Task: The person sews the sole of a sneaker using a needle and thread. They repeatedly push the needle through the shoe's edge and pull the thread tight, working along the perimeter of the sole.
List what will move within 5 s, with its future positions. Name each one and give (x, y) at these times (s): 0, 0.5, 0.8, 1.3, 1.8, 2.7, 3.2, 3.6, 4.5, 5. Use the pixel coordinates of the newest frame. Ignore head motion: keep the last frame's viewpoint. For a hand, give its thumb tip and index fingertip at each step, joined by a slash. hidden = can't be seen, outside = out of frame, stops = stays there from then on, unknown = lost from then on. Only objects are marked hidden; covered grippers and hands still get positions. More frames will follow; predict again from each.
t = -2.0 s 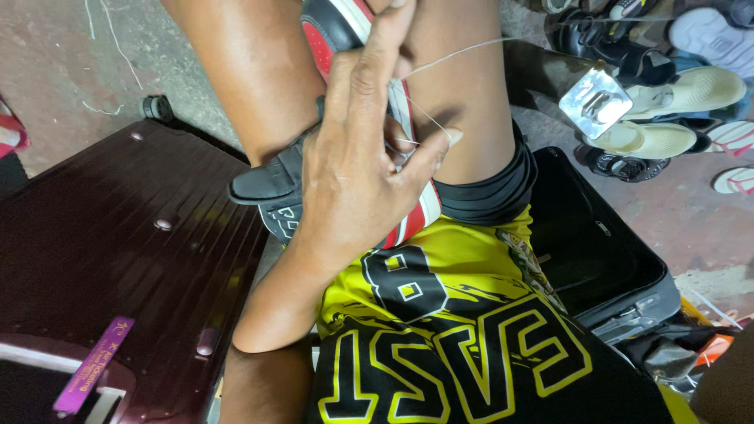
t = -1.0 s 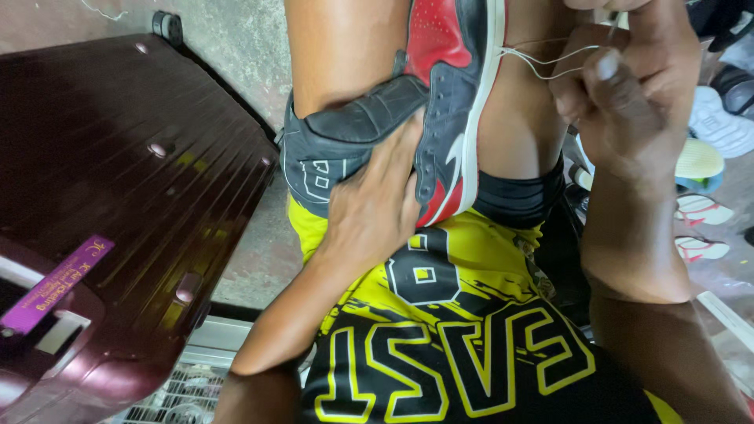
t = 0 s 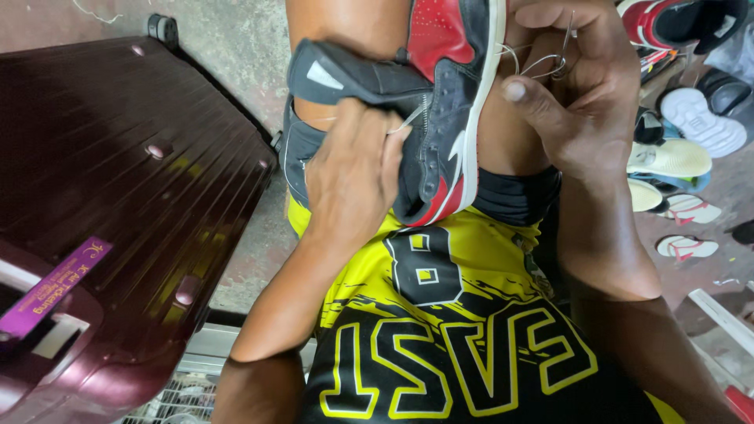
red, black and white sneaker: (454, 104) (447, 98) (448, 100) (449, 93) (454, 96) (443, 86) (447, 57) (454, 74) (444, 81) (446, 84)
wooden-handled sewing awl: (563, 53) (541, 50) (532, 51) (553, 87) (544, 75) (503, 36) outside outside (572, 69) (577, 63)
white sewing thread: (524, 65) (362, 133) (351, 142) (518, 58) (521, 70) outside outside outside (556, 29) (551, 27)
left hand: (401, 131)/(391, 131) (307, 178)/(296, 213) (263, 191)/(250, 212) (415, 111)/(400, 128) (405, 121)/(378, 165) (416, 122)/(386, 156) (414, 113)/(386, 147) (413, 112)/(390, 142) (423, 109)/(442, 95) (430, 115)/(448, 105)
right hand: (497, 85)/(535, 32) (459, 95)/(505, 22) (462, 93)/(512, 25) (498, 127)/outside (503, 88)/(531, 73) outside/(484, 27) outside outside (546, 46)/(539, 18) (554, 39)/(538, 8)

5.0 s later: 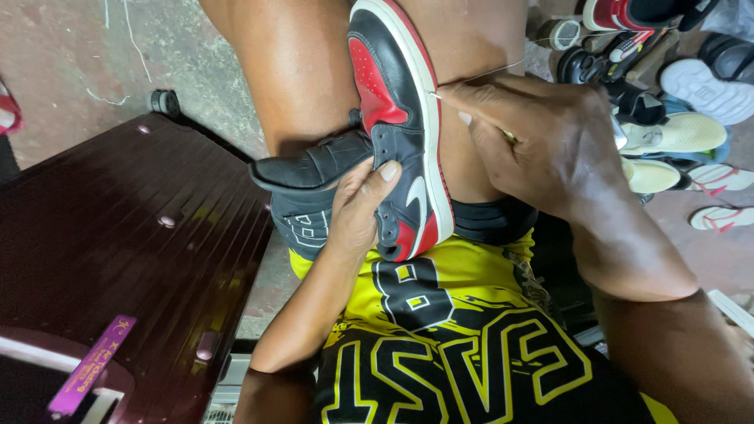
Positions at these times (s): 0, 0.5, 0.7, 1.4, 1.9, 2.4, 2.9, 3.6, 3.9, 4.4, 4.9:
red, black and white sneaker: (403, 135) (402, 136) (403, 136) (406, 142) (410, 143) (422, 136) (410, 143) (410, 132) (412, 133) (411, 130) (411, 152)
wooden-handled sewing awl: (495, 127) (424, 94) (439, 94) (487, 91) (503, 87) (521, 80) (515, 84) (447, 89) (445, 92) (473, 69) hidden
white sewing thread: (489, 72) (428, 124) (406, 143) (335, 203) (345, 232) (340, 212) (381, 206) (418, 150) (435, 125) (464, 81) (489, 69)
left hand: (391, 168)/(411, 151) (399, 170)/(415, 150) (401, 169)/(418, 152) (271, 228)/(270, 226) (323, 222)/(316, 221) (327, 231)/(323, 226) (366, 206)/(389, 204) (405, 137)/(424, 112) (411, 131)/(431, 111) (407, 132)/(424, 117) (391, 221)/(379, 202)
right hand: (471, 108)/(448, 87) (455, 94)/(463, 102) (430, 92)/(447, 97) (470, 96)/(468, 90) (479, 88)/(474, 89) (486, 79)/(484, 85) (482, 81)/(474, 87) (460, 97)/(455, 87) (454, 98)/(450, 90) (489, 96)/(535, 69) (545, 67)/(605, 55)

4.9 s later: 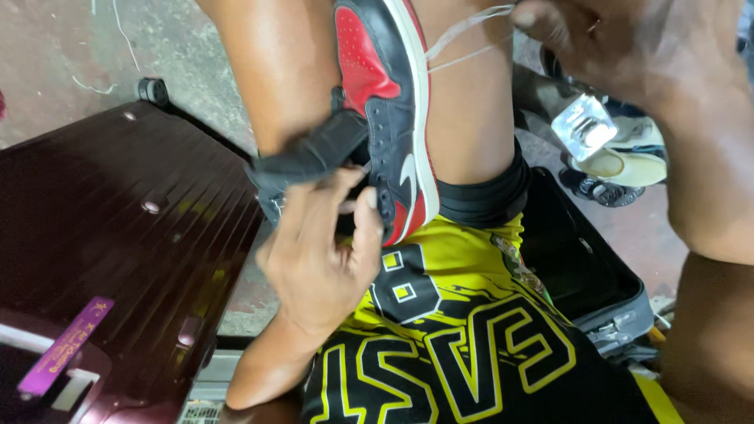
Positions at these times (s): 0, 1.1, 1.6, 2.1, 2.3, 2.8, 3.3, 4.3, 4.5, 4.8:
red, black and white sneaker: (391, 118) (405, 102) (392, 105) (400, 101) (419, 119) (385, 118) stops
wooden-handled sewing awl: hidden (534, 87) hidden hidden hidden (501, 57) (455, 69) (454, 81) (483, 101) (469, 85)
white sewing thread: (469, 35) (444, 103) (455, 97) (466, 75) (435, 108) (460, 79) (297, 197) (431, 66) (440, 67) (436, 80)
left hand: (372, 190)/(360, 169) (464, 116)/(454, 13) (469, 129)/(423, 6) (475, 123)/(421, 1) (454, 133)/(403, 45) (333, 198)/(310, 177) (278, 206)/(270, 241) (353, 165)/(359, 157) (353, 146)/(349, 164) (342, 157)/(329, 198)
right hand: (526, 38)/(585, 27) (468, 106)/(481, 92) unknown

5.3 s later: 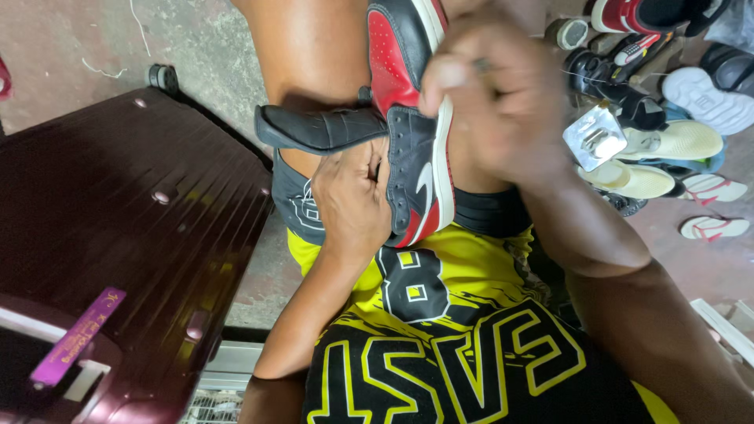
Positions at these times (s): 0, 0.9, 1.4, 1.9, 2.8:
red, black and white sneaker: (410, 124) (403, 113) (406, 128) (387, 114) (411, 37)
wooden-handled sewing awl: (485, 73) (456, 19) (512, 48) (588, 87) (516, 60)
white sewing thread: (458, 97) (436, 105) (446, 30) (526, 29) (608, 94)
left hand: (385, 152)/(378, 159) (384, 161)/(360, 191) (405, 179)/(412, 136) (346, 172)/(392, 79) (344, 40)/outside
right hand: (447, 59)/(460, 83) outside/(427, 35) outside/(474, 19) (551, 90)/(526, 62) (463, 74)/(498, 53)

